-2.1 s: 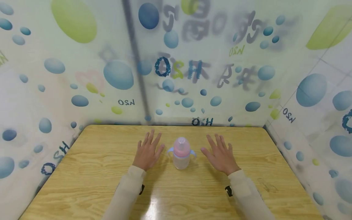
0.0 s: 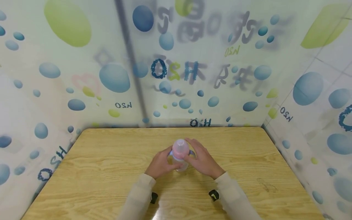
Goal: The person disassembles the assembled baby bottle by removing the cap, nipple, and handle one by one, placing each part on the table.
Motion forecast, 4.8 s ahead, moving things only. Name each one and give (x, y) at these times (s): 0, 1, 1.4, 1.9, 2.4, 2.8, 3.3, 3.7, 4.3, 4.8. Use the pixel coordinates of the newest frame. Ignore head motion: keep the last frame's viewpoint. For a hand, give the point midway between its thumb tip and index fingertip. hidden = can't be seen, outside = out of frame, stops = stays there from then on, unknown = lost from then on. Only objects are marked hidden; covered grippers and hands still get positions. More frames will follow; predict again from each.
clear baby bottle body: (180, 164) (182, 162) (183, 159) (183, 157) (184, 157) (184, 156) (184, 156) (182, 156) stops
clear dome cap: (180, 146) (186, 145) (190, 142) (193, 142) (196, 142) (196, 142) (197, 142) (207, 136) (211, 141) (209, 143)
pink collar with nipple: (180, 151) (185, 150) (188, 147) (190, 146) (193, 146) (193, 147) (193, 147) (192, 146) stops
blue handle ring: (180, 156) (183, 155) (184, 152) (186, 151) (188, 150) (189, 151) (189, 151) (188, 150) stops
left hand: (178, 155) (182, 155) (184, 153) (186, 152) (188, 152) (188, 152) (187, 151) stops
right hand: (180, 146) (184, 146) (188, 143) (191, 142) (193, 143) (193, 143) (195, 142) (204, 137) (208, 141) (207, 143)

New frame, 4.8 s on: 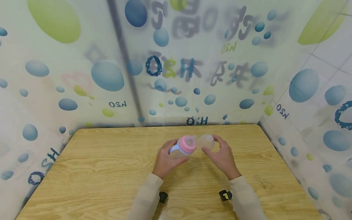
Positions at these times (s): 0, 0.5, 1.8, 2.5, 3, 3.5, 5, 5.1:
clear dome cap: (206, 142) (205, 148) (206, 155) (206, 156) (206, 157) hidden hidden hidden
right hand: (204, 142) (202, 148) (203, 155) (204, 156) (203, 150) (198, 140) (186, 145) (186, 145)

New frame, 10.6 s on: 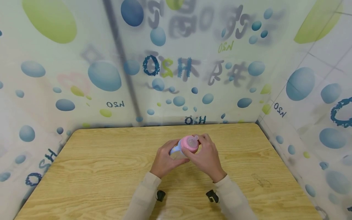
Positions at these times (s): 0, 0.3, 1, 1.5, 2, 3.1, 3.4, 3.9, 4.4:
pink collar with nipple: (191, 144) (191, 144) (194, 141) (202, 139) (211, 141) (215, 148) (216, 149) (217, 150) (216, 154)
right hand: (184, 144) (184, 143) (188, 140) (197, 138) (205, 139) (211, 146) (212, 147) (213, 149) (211, 153)

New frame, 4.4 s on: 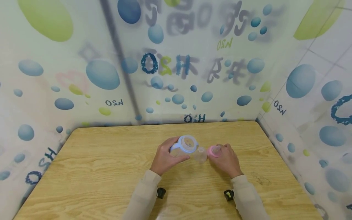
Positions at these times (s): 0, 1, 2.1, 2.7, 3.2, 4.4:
pink collar with nipple: (215, 152) (212, 156) stops
right hand: (210, 151) (208, 155) (205, 145) (190, 147) stops

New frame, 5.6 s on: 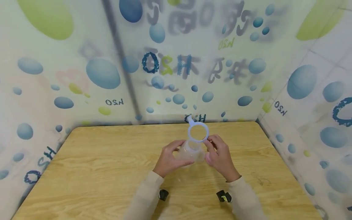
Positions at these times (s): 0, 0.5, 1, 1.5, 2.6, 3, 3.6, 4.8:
blue handle ring: (199, 132) (204, 130) (206, 133) (208, 136) (211, 142) (211, 143) (213, 142) (214, 142)
right hand: (202, 141) (207, 139) (210, 141) (212, 142) (215, 147) (215, 147) (217, 147) (216, 141)

